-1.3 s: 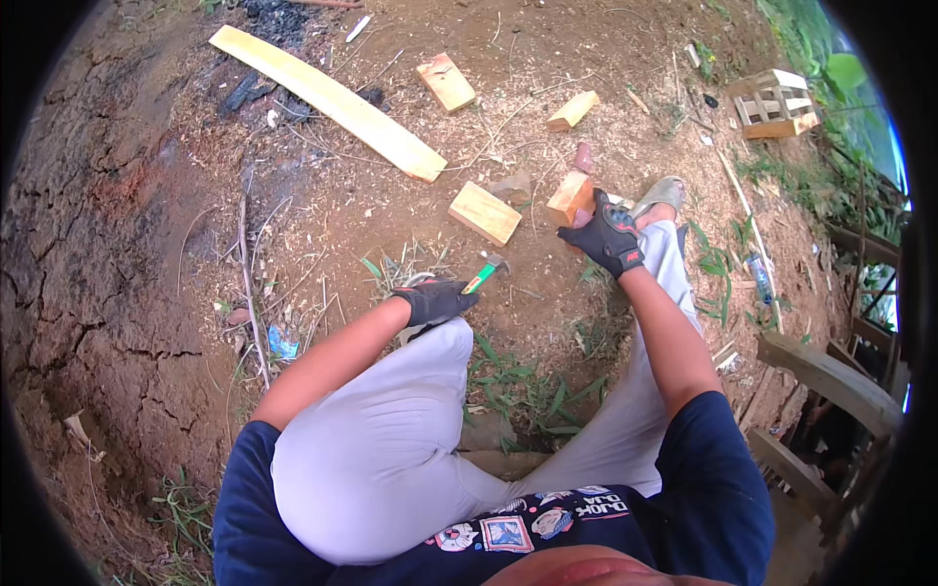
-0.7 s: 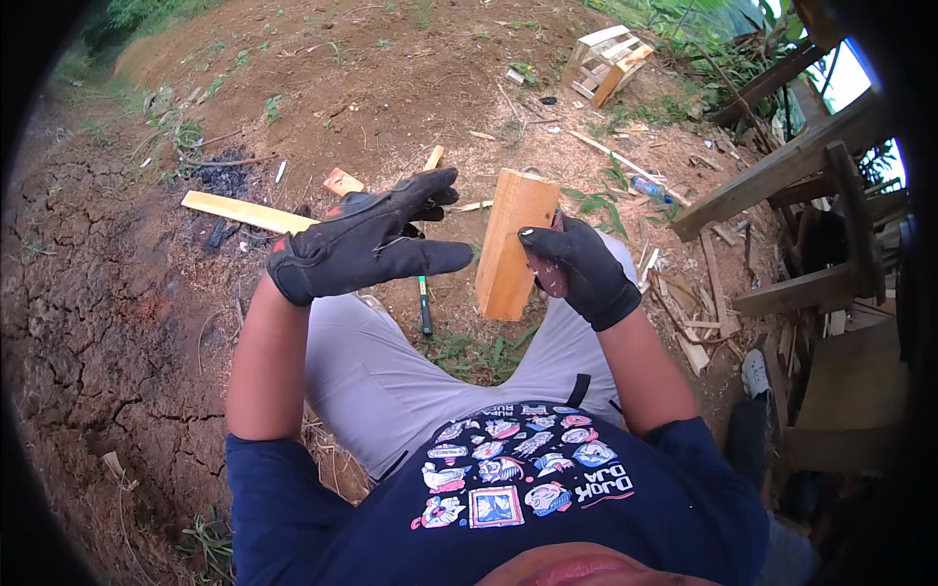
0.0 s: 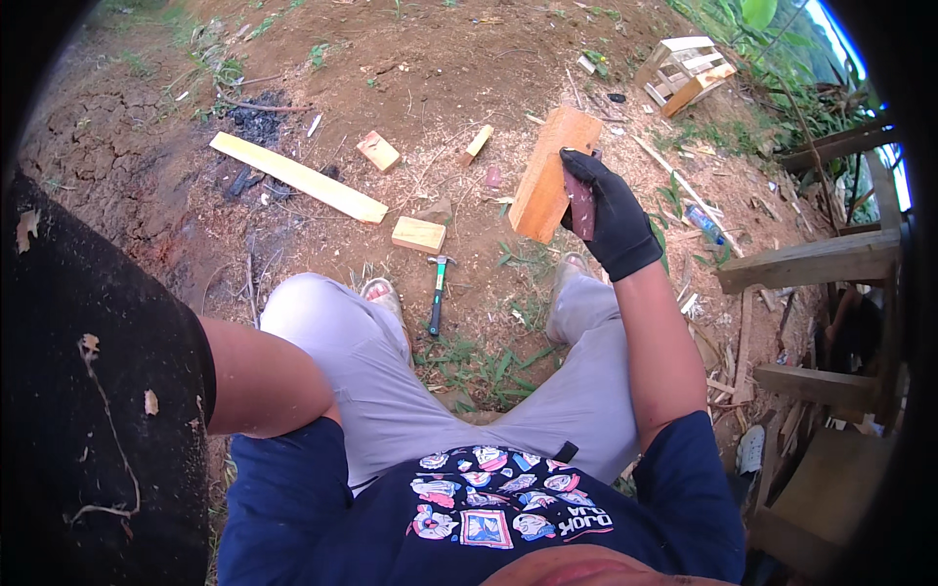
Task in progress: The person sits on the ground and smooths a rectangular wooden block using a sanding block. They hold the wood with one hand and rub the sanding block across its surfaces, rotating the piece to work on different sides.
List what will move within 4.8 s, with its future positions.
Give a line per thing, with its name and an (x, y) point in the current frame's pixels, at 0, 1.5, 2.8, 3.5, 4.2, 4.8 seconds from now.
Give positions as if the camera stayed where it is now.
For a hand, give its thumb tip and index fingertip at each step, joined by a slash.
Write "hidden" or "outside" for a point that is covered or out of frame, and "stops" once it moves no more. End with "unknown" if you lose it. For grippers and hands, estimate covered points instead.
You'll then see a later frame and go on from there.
rectangular orange wooden block: (553, 173) (502, 165) (492, 159) (452, 169) (467, 160) (466, 149)
maroon and grey sandpaper piece: (580, 202) (529, 187) (570, 144) (476, 128) (501, 135) (489, 140)
right hand: (577, 162)/(558, 152) (519, 150)/(501, 149) (570, 141)/(575, 136) (477, 161)/(474, 119) (491, 161)/(493, 141) (484, 176)/(478, 145)

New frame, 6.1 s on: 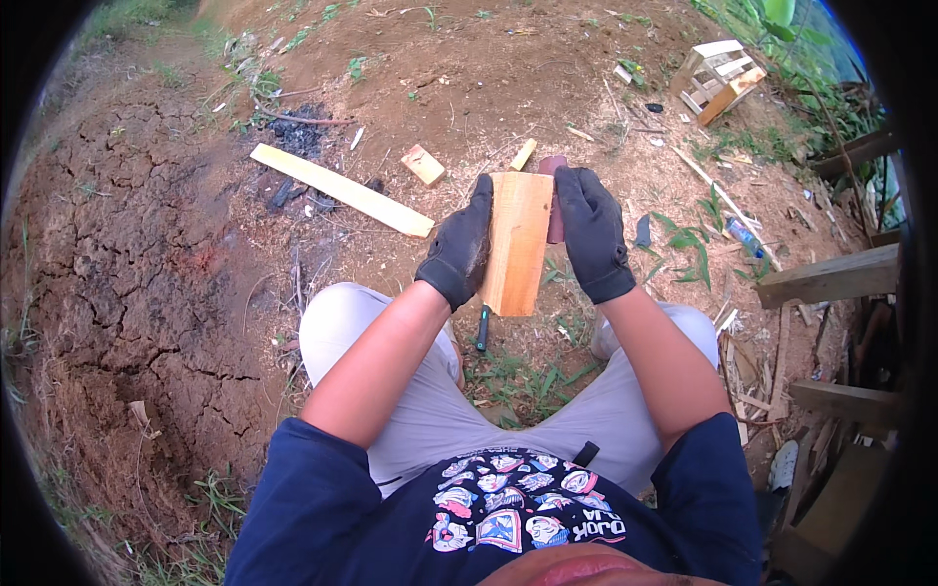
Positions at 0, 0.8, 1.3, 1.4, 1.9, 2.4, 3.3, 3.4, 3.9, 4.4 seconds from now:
rectangular orange wooden block: (517, 242) (510, 257) (509, 226) (517, 233) (507, 228) (503, 227) (502, 229) (501, 221) (515, 232) (515, 252)
maroon and grey sandpaper piece: (554, 198) (531, 188) (512, 252) (530, 179) (517, 217) (508, 210) (508, 234) (504, 251) (515, 188) (529, 194)
left hand: (483, 177)/(512, 201) (485, 201)/(526, 209) (484, 183)/(526, 189) (490, 183)/(531, 190) (488, 186)/(529, 189) (482, 187)/(519, 188) (480, 192)/(519, 192) (469, 186)/(510, 188) (483, 191)/(526, 192) (502, 203)/(537, 214)
right hand: (560, 178)/(551, 190) (522, 226)/(520, 211) (502, 264)/(504, 241) (516, 217)/(516, 200) (506, 231)/(509, 218) (500, 230)/(502, 221) (503, 245)/(503, 229) (497, 262)/(495, 242) (510, 222)/(507, 205) (525, 209)/(526, 207)

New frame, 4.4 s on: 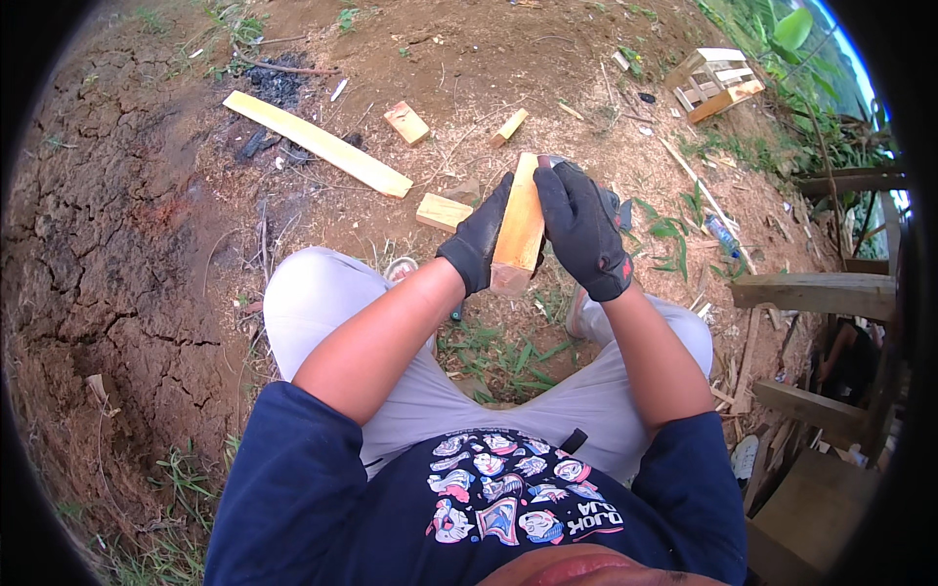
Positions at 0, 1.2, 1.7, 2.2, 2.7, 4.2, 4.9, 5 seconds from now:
rectangular orange wooden block: (519, 221) (523, 249) (526, 249) (522, 258) (518, 251) (522, 258) (502, 238) (504, 232)
maroon and grey sandpaper piece: (550, 163) (556, 201) (521, 252) (551, 196) (511, 263) (548, 221) (515, 249) (514, 248)
left hand: (513, 167)/(547, 185) (512, 203)/(563, 212) (511, 208)/(560, 214) (506, 216)/(544, 217) (504, 205)/(548, 214) (516, 218)/(523, 196) (483, 200)/(522, 205) (482, 198)/(517, 202)
right hand: (545, 178)/(542, 176) (545, 242)/(534, 220) (527, 271)/(512, 247) (542, 227)/(537, 216) (505, 269)/(500, 259) (533, 249)/(529, 237) (506, 262)/(505, 253) (501, 266)/(501, 257)

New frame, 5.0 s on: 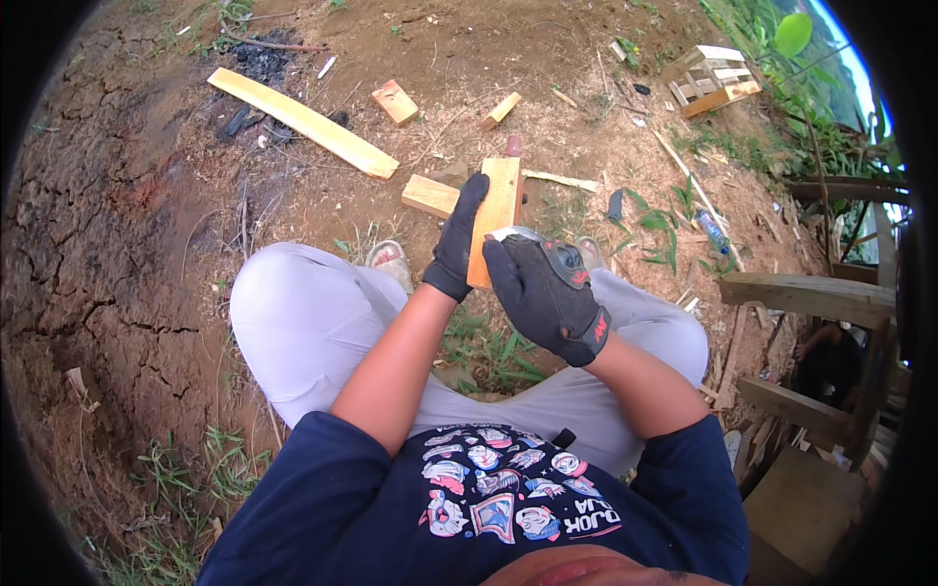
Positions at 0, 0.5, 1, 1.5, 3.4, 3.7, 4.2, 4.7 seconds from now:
rectangular orange wooden block: (497, 218) (506, 244) (508, 250) (496, 239) (505, 243) (520, 260) (516, 244) (529, 262)
maroon and grey sandpaper piece: (510, 236) (543, 177) (551, 184) (523, 225) (528, 225) (544, 222) (529, 249) (555, 183)
left hand: (474, 182)/(510, 187) (500, 196)/(525, 190) (500, 200)/(528, 201) (487, 195)/(531, 210) (498, 204)/(530, 208) (505, 212)/(539, 218) (503, 208)/(545, 217) (515, 214)/(542, 221)
right hand: (496, 254)/(495, 245) (518, 205)/(522, 201) (521, 204)/(524, 203) (509, 229)/(512, 230) (516, 231)/(525, 240) (528, 237)/(535, 239) (516, 255)/(524, 253) (535, 207)/(541, 215)

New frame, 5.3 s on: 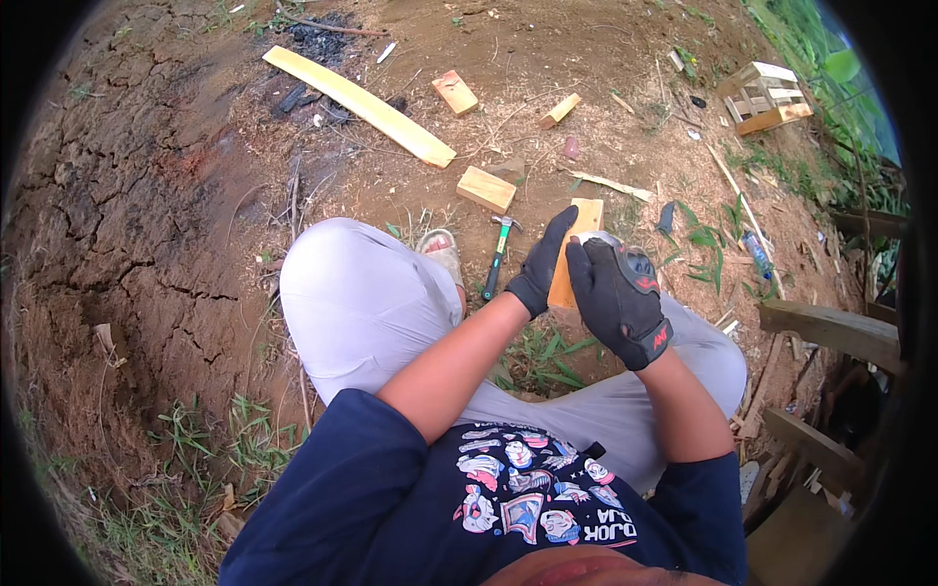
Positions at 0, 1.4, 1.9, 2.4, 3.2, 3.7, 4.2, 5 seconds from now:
rectangular orange wooden block: (570, 253) (590, 274) (579, 272) (579, 270) (584, 273) (591, 280) (589, 277) (564, 240)
maroon and grey sandpaper piece: (594, 239) (626, 191) (616, 204) (618, 204) (619, 189) (632, 193) (623, 188) (579, 241)
left hand: (572, 213)/(602, 222) (580, 221)/(603, 234) (573, 215)/(606, 227) (582, 218)/(606, 225) (587, 237)/(594, 230) (600, 247)/(601, 220) (585, 232)/(596, 226) (550, 187)/(598, 210)
right hand: (583, 244)/(591, 247) (607, 205)/(613, 218) (590, 220)/(596, 228) (604, 213)/(603, 217) (614, 193)/(619, 206) (621, 203)/(625, 204) (612, 196)/(614, 195) (562, 266)/(562, 252)

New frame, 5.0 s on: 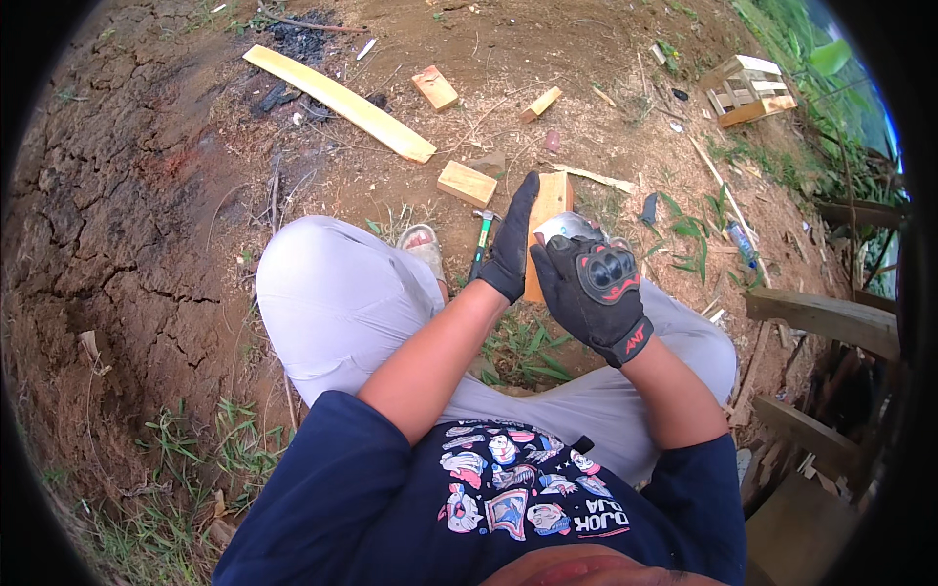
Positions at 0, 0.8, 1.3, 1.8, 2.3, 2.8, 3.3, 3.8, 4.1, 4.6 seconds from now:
rectangular orange wooden block: (547, 230) (550, 251) (518, 196) (522, 186) (559, 213) (551, 263) (549, 221) (553, 227) (546, 268) (557, 234)
maroon and grey sandpaper piece: (563, 230) (581, 187) (548, 226) (530, 210) (549, 236) (582, 200) (545, 241) (557, 240) (581, 201) (546, 254)
left hand: (532, 177)/(581, 200) (546, 183)/(580, 195) (500, 164)/(538, 177) (510, 165)/(542, 177) (541, 190)/(566, 200) (554, 191)/(589, 203) (541, 181)/(575, 196) (539, 189)/(578, 200) (550, 190)/(590, 202) (550, 192)/(582, 203)
right hand: (545, 256)/(545, 241) (562, 217)/(559, 213) (527, 262)/(532, 250) (521, 249)/(531, 243) (525, 290)/(526, 271) (560, 254)/(544, 234) (540, 269)/(531, 249) (540, 280)/(533, 261) (554, 250)/(545, 228) (535, 273)/(529, 256)

